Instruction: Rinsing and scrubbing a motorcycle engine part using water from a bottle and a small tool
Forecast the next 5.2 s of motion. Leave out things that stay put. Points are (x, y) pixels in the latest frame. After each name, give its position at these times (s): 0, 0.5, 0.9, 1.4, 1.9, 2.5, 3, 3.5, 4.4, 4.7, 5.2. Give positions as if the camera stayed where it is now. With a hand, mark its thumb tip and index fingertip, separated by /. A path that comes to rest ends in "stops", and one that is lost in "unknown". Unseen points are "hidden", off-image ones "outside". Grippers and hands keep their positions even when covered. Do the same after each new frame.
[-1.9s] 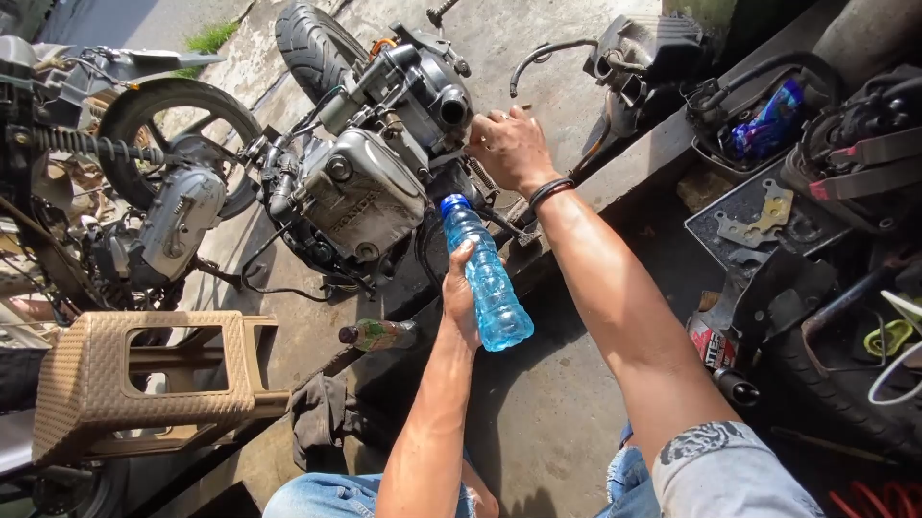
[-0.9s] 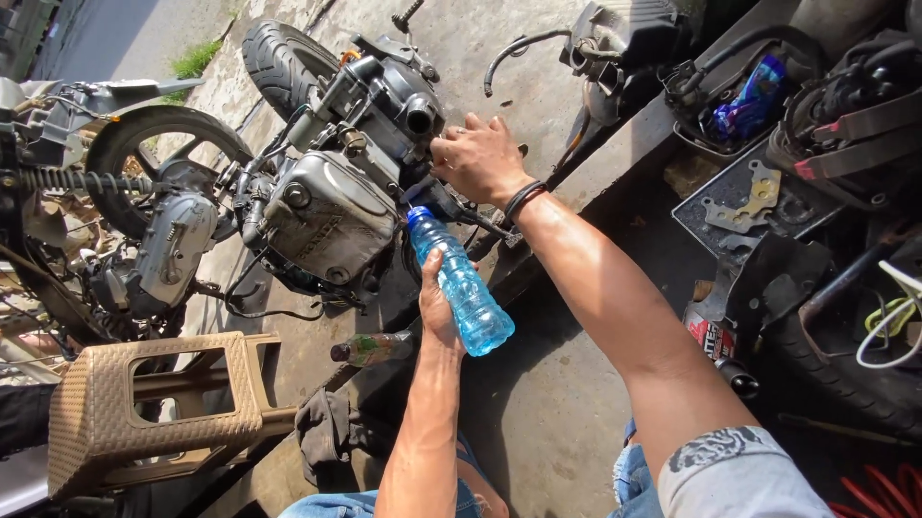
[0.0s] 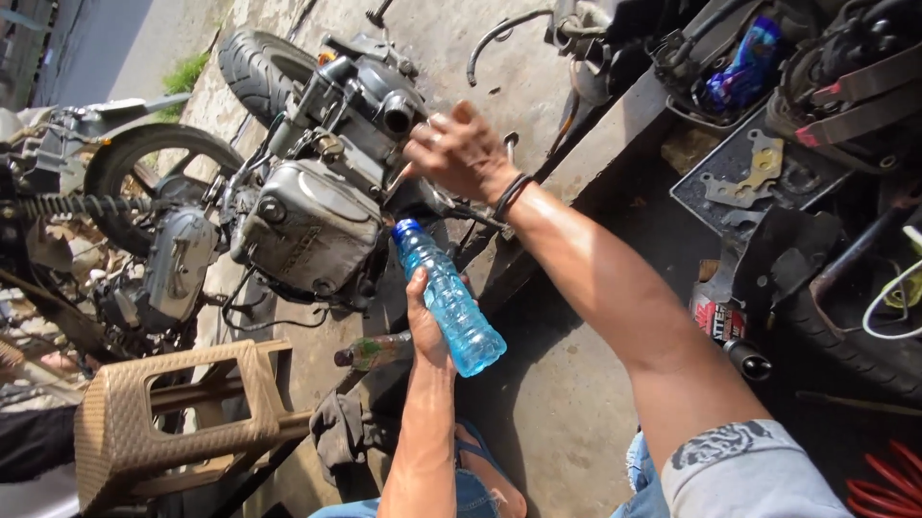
blue plastic water bottle: (448, 299) (451, 301) (450, 305) (462, 309) (461, 316) (454, 322) (431, 338) (396, 360) (412, 371) (429, 369) (416, 369)
small thin scrubbing brush: (399, 180) (435, 122) (396, 192) (411, 184) (409, 178) (427, 141) (412, 199) (438, 202) (480, 207) (491, 205) (477, 214)
left hand: (425, 265)/(449, 274) (426, 271)/(447, 272) (425, 277)/(451, 274) (434, 282)/(464, 282) (433, 289)/(461, 287) (436, 293)/(448, 307) (418, 308)/(428, 316) (389, 338)/(412, 320) (397, 354)/(409, 330) (414, 351)/(418, 333) (399, 354)/(408, 332)
right hand: (400, 167)/(422, 152) (388, 185)/(407, 180) (395, 186)/(414, 167) (426, 178)/(441, 161) (433, 162)/(449, 151) (424, 188)/(417, 183) (419, 189)/(445, 201) (468, 222)/(468, 219) (470, 225)/(483, 227) (496, 220)/(500, 227) (479, 224)/(488, 225)

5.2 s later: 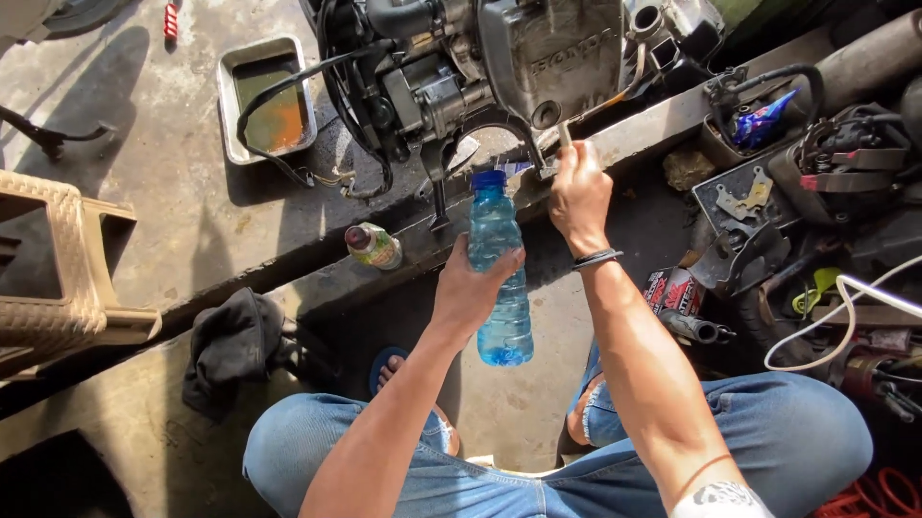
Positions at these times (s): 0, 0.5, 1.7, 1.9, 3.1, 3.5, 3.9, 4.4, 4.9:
blue plastic water bottle: (498, 269) (497, 275) (482, 283) (483, 286) (482, 291) (447, 302) (447, 304) (450, 300) (458, 298)
small thin scrubbing brush: (565, 137) hidden (525, 144) (529, 145) (523, 153) (482, 143) (491, 142) (492, 142) (485, 146)
left hand: (528, 242)/(466, 231) (531, 265)/(491, 240) (511, 271)/(477, 248) (511, 275)/(473, 249) (512, 285)/(474, 256) (479, 295)/(444, 269) (475, 299)/(443, 270) (481, 296)/(448, 270) (490, 294)/(454, 265)
right hand: (569, 147)/(564, 153) (579, 120)/(587, 133) (528, 153)/(522, 159) (530, 153)/(522, 155) (520, 155)/(518, 168) (481, 164)/(467, 167) (488, 159)/(478, 170) (499, 153)/(489, 169) (509, 157)/(516, 159)

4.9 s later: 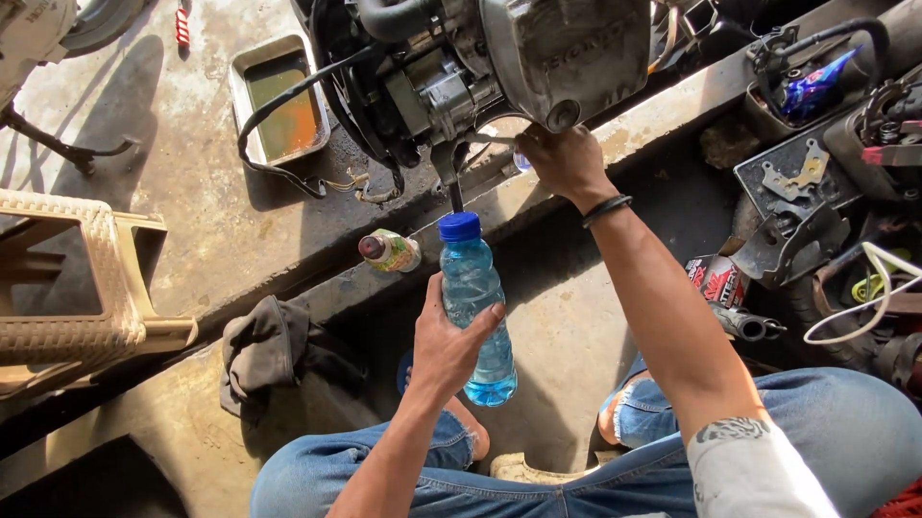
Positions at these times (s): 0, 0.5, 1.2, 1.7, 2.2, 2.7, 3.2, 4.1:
blue plastic water bottle: (475, 308) (481, 307) (476, 308) (483, 308) (470, 303) (475, 299) (496, 294) (507, 293)
small thin scrubbing brush: (500, 140) (504, 129) (514, 154) (578, 122) (497, 163) (544, 153) (532, 153) (521, 147)
left hand: (508, 304)/(471, 273) (511, 303)/(475, 272) (508, 304)/(465, 273) (516, 303)/(472, 270) (498, 291)/(451, 264) (505, 291)/(468, 264) (524, 277)/(492, 261) (533, 275)/(504, 265)
right hand: (526, 150)/(534, 151) (532, 129)/(547, 152) (538, 154)/(543, 153) (559, 131)/(564, 148) (507, 190)/(497, 195) (547, 154)/(539, 163) (535, 157)/(529, 162) (529, 145)/(531, 163)

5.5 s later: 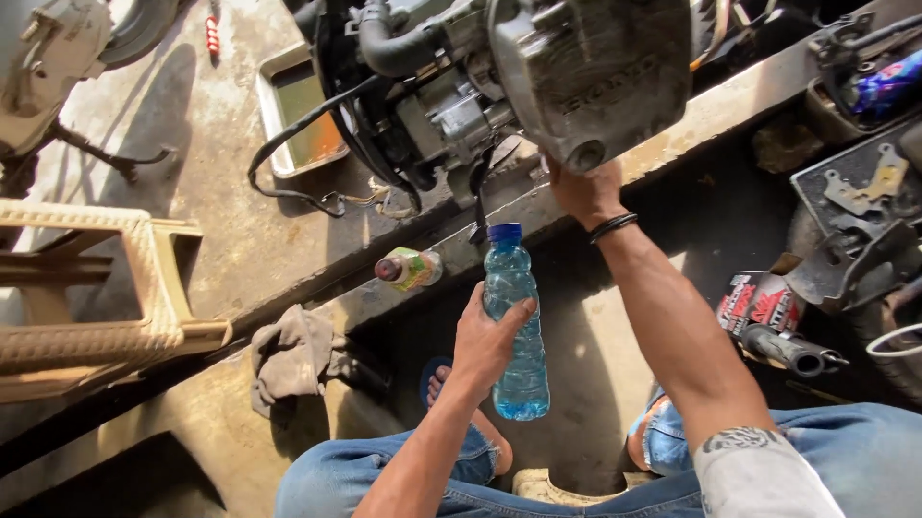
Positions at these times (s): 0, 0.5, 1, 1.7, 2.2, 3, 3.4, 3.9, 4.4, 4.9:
blue plastic water bottle: (514, 321) (502, 314) (506, 296) (517, 292) (510, 305) (515, 306) (512, 308) (516, 310) (523, 306) (526, 302)
left hand: (543, 301)/(517, 298) (523, 284)/(507, 293) (524, 259)/(513, 261) (550, 260)/(511, 249) (540, 279)/(508, 268) (542, 280)/(498, 271) (538, 286)/(508, 274) (542, 291)/(512, 279) (551, 283)/(507, 266) (547, 280)/(503, 263)
right hand: (548, 146)/(560, 160) (536, 152)/(557, 169) (546, 155)/(561, 169) (545, 169)/(553, 182) (545, 166)/(557, 177) (581, 164)/(583, 170) (576, 146)/(556, 141) (575, 131)/(571, 124) (621, 125)/(633, 138) (658, 134)/(667, 154)

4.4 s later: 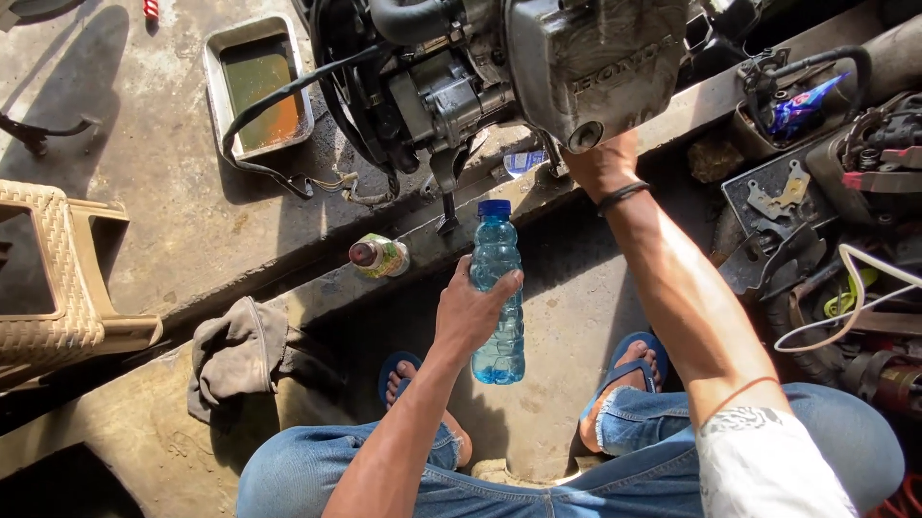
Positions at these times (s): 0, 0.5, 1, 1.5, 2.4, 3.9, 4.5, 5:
blue plastic water bottle: (497, 292) (499, 289) (501, 284) (502, 286) (498, 287) (525, 258) (520, 256) (523, 264)
left hand: (528, 267)/(479, 255) (523, 265)/(475, 252) (524, 260)/(475, 250) (528, 266)/(487, 252) (530, 265)/(493, 259) (552, 215)/(535, 229) (550, 214)/(540, 229) (548, 215)/(514, 231)
right hand: (580, 130)/(590, 143) (613, 141)/(620, 159) (605, 152)/(618, 163) (543, 148)/(537, 173) (541, 148)/(527, 156) (535, 141)/(530, 157) (515, 155)/(515, 170) (509, 162)/(507, 158)

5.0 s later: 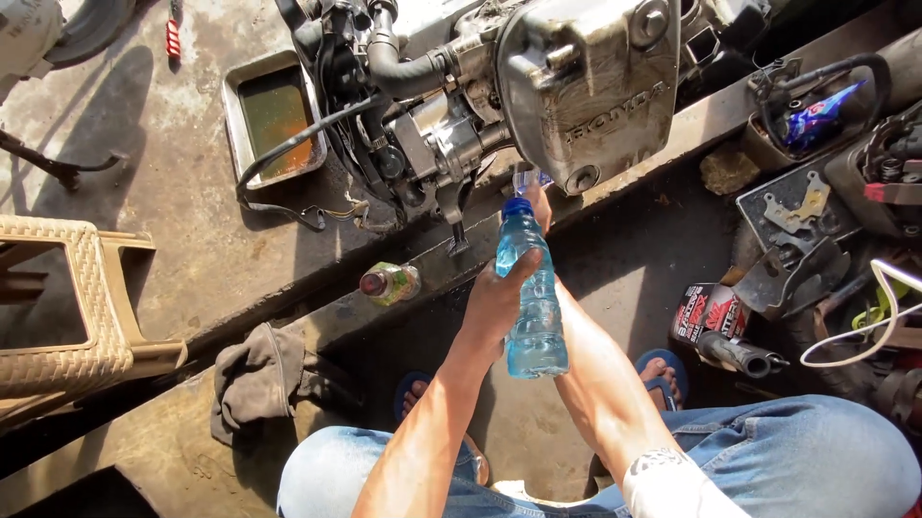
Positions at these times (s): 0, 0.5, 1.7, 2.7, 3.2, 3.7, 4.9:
blue plastic water bottle: (530, 291) (535, 296) (553, 280) (518, 303) (517, 309) (527, 296) (531, 286)
small thin scrubbing brush: hidden hidden hidden hidden (525, 186) (489, 184) hidden
left hand: (553, 245)/(521, 255) (552, 246)/(548, 260) (586, 238)/(560, 251) (545, 257)/(529, 278) (540, 262)/(524, 278) (560, 236)/(517, 251) (555, 239)/(528, 251)
right hand: (519, 178)/(517, 174) (501, 167)/(512, 155) (584, 185)/(585, 190) (509, 176)/(512, 180) (525, 185)/(523, 204) (508, 190)/(501, 197) (521, 193)/(533, 201)

